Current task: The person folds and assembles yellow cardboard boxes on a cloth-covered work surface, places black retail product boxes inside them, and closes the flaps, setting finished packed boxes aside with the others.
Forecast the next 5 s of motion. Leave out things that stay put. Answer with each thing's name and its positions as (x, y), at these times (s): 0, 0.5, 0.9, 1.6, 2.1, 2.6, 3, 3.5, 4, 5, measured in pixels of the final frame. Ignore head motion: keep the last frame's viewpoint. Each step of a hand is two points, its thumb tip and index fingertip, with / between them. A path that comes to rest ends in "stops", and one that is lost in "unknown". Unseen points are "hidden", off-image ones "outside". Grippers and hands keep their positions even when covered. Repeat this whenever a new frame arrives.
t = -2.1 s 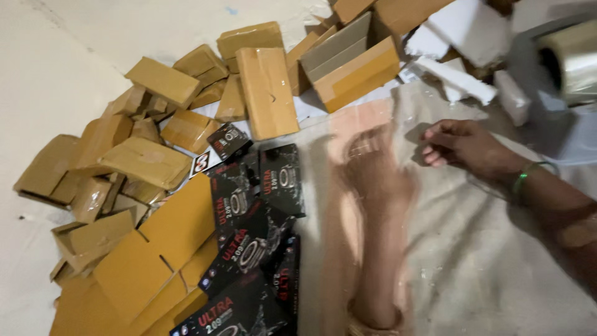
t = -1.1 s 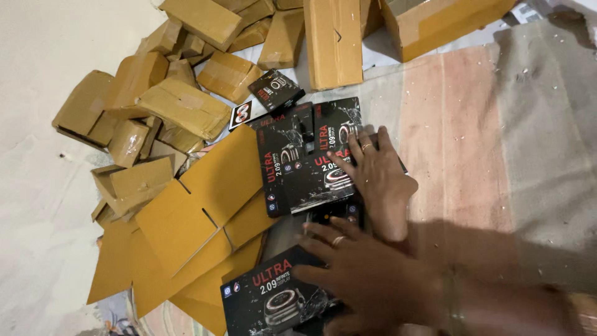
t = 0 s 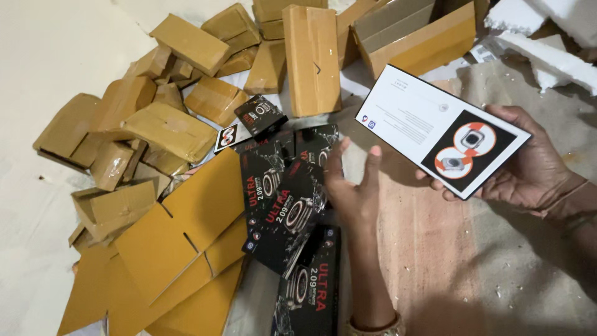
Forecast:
black ULTRA smartwatch box: (442, 131) (399, 171) (435, 136) (502, 31) (526, 53) (476, 101) (463, 96) (491, 78) (485, 91) (565, 66)
slim yellow cardboard box: (312, 62) (312, 62) (312, 62) (378, 53) (434, 144) (427, 147) (401, 142) (406, 126) (392, 139) (447, 189)
left hand: (377, 151)/(349, 140) (384, 151)/(368, 144) (373, 137)/(362, 147) (356, 98)/(352, 92) (378, 169)/(374, 155) (361, 166)/(364, 175) (387, 156)/(356, 153) (390, 154)/(358, 140) (425, 149)/(362, 142) (452, 237)/(434, 155)
right hand: (497, 111)/(436, 132) (439, 177)/(442, 166) (472, 125)/(461, 125) (556, 68)/(545, 70) (592, 58)/(556, 58) (534, 78)/(522, 79) (502, 103)/(491, 98) (552, 77)/(521, 75) (545, 76)/(524, 74) outside

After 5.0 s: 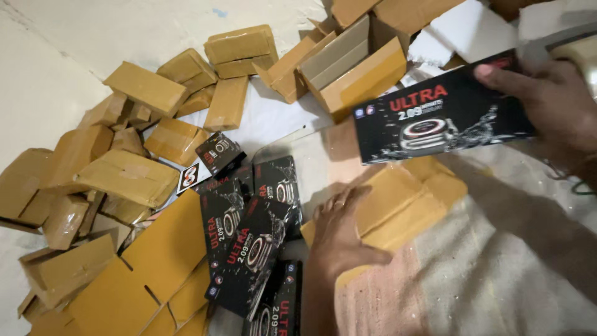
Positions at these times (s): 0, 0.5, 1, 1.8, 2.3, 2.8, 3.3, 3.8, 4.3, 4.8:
black ULTRA smartwatch box: (440, 112) (531, 122) (540, 118) (501, 161) (468, 159) (401, 171) (448, 182) (436, 166) (441, 170) (426, 171)
slim yellow cardboard box: (387, 213) (394, 232) (395, 232) (394, 226) (404, 206) (400, 207) (411, 212) (424, 214) stops
left hand: (388, 262)/(366, 186) (484, 249)/(446, 193) (482, 240)/(472, 224) (418, 265)/(385, 174) (434, 244)/(376, 159) (442, 234)/(352, 166) (458, 245)/(363, 168) (465, 238)/(380, 167) (457, 242)/(373, 168) (459, 237)/(381, 163)
right hand: (490, 73)/(479, 83) (554, 84)/(563, 80) (559, 79)/(561, 79) (514, 108)/(517, 107) (470, 124)/(485, 100) (432, 200)/(408, 169) (464, 150)/(472, 162) (457, 188)/(475, 174) (458, 187)/(468, 186) (450, 196)/(442, 188)

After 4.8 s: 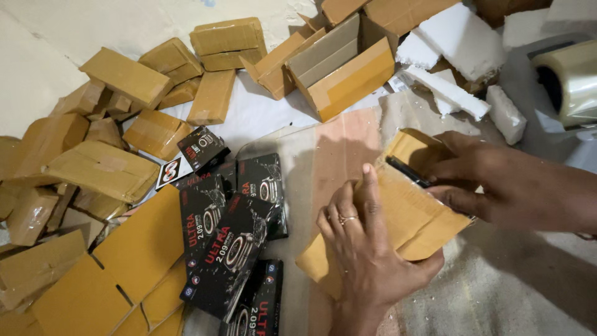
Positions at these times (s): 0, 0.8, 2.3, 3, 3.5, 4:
black ULTRA smartwatch box: (409, 173) (411, 191) (457, 161) hidden hidden (409, 193)
slim yellow cardboard box: (401, 219) (377, 248) (431, 204) (408, 213) (397, 219) (400, 222)
left hand: (438, 241)/(363, 163) (355, 203)/(349, 225) (511, 231)/(426, 128) (407, 181)/(344, 131) (403, 187)/(352, 143) (406, 191)/(349, 152)
right hand: (431, 199)/(423, 191) (416, 193)/(403, 189) (470, 175)/(477, 138) (449, 189)/(416, 146) (437, 176)/(411, 149) (433, 178)/(412, 153)

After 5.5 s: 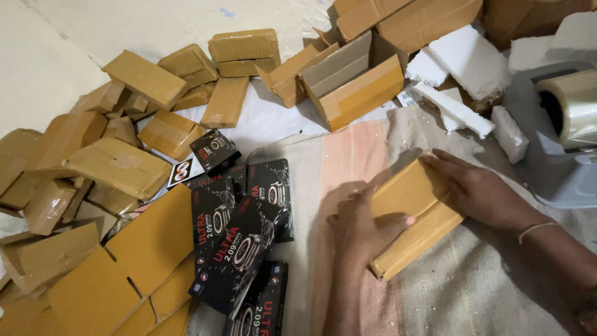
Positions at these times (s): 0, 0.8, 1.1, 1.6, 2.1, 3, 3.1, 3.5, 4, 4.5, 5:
slim yellow cardboard box: (409, 215) (395, 215) (398, 213) (396, 214) (397, 212) (419, 217) (418, 218) (428, 211) (418, 220) (414, 221) (431, 216)
left hand: (414, 226)/(370, 188) (459, 246)/(402, 189) (453, 236)/(390, 180) (457, 239)/(392, 184) (460, 238)/(392, 183) (406, 215)/(360, 197) (396, 216)/(351, 197) (364, 215)/(348, 199) (387, 221)/(356, 202) (367, 213)/(355, 206) (373, 211)/(352, 200)
right hand: (445, 190)/(427, 155) (418, 198)/(413, 162) (419, 193)/(415, 163) (419, 189)/(417, 161) (422, 185)/(420, 158) (444, 170)/(434, 153) (445, 175)/(436, 150) (377, 264)/(356, 227) (407, 197)/(395, 167) (408, 196)/(416, 155) (374, 239)/(359, 201)

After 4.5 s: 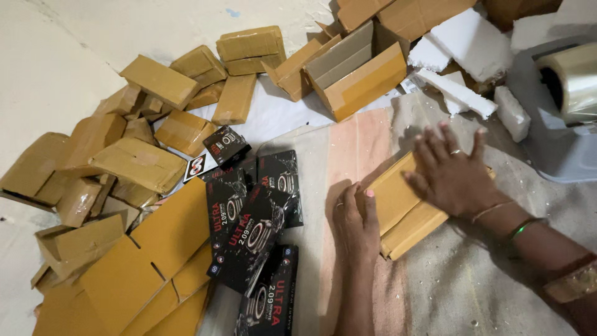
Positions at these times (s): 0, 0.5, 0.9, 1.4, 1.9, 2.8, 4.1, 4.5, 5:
slim yellow cardboard box: (415, 198) (430, 191) (419, 196) (411, 193) (409, 173) (397, 200) (416, 196) (413, 195) (401, 201)
left hand: (369, 191)/(358, 186) (374, 188)/(355, 181) (382, 195)/(362, 184) (392, 211)/(359, 206) (380, 202)/(365, 184) (474, 184)/(423, 131) (435, 246)/(363, 194) (458, 223)/(393, 168) (477, 189)/(428, 126)
right hand: (409, 175)/(416, 136) (376, 216)/(361, 180) (413, 165)/(415, 133) (436, 143)/(446, 140) (464, 119)/(441, 131) (442, 155)/(429, 139) (441, 154)/(429, 143) (439, 154)/(429, 140) (445, 153)/(432, 140)

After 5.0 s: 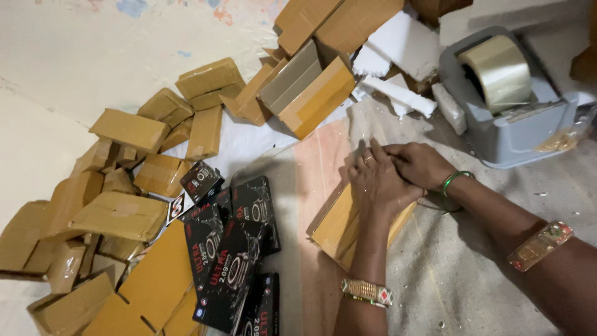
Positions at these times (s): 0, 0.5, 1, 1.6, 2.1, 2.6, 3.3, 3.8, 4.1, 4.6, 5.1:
slim yellow cardboard box: (359, 215) (364, 211) (367, 210) (376, 211) (369, 217) (377, 213) (352, 200) (367, 208) (371, 214) (366, 211) (363, 220)
left hand: (424, 191)/(368, 139) (414, 216)/(342, 181) (393, 251)/(322, 211) (420, 237)/(346, 192) (448, 201)/(372, 149) (414, 238)/(349, 182) (337, 232)/(319, 211) (342, 242)/(334, 218) (379, 293)/(324, 211) (416, 212)/(345, 175) (430, 186)/(362, 143)
right hand: (390, 161)/(377, 150) (385, 165)/(376, 152) (378, 166)/(371, 156) (375, 155)/(375, 167) (375, 151)/(363, 159) (379, 156)/(377, 168) (380, 143)/(368, 138) (383, 151)/(366, 150) (380, 159)/(368, 155) (380, 160)/(369, 156) (384, 161)/(371, 156)

